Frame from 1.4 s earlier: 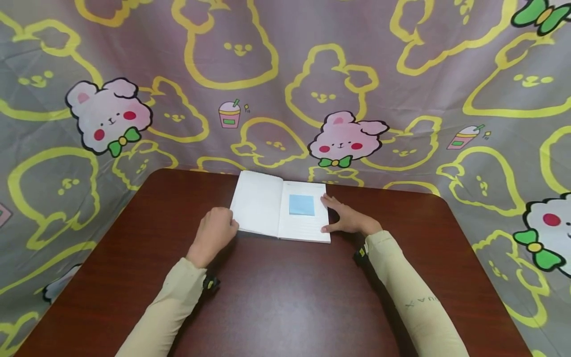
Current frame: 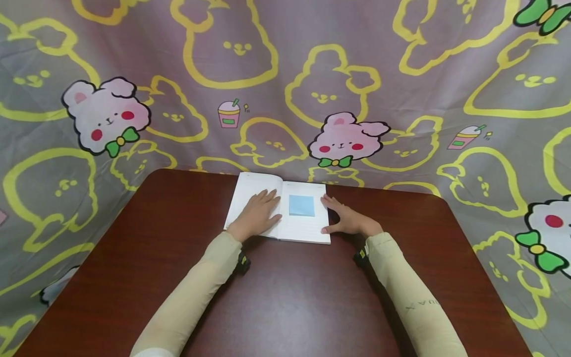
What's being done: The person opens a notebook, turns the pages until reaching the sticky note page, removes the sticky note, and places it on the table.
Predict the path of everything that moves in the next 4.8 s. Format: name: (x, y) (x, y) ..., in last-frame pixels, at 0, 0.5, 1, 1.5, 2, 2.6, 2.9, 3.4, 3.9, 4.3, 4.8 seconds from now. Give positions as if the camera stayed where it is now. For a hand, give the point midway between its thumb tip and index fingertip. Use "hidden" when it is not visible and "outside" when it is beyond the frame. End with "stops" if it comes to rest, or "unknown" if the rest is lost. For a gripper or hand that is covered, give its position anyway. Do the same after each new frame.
blue sticky note: (302, 205) (302, 205) (302, 205) (302, 205) (298, 204) (296, 203) (295, 202) (298, 199) (313, 186) (330, 188) (334, 204)

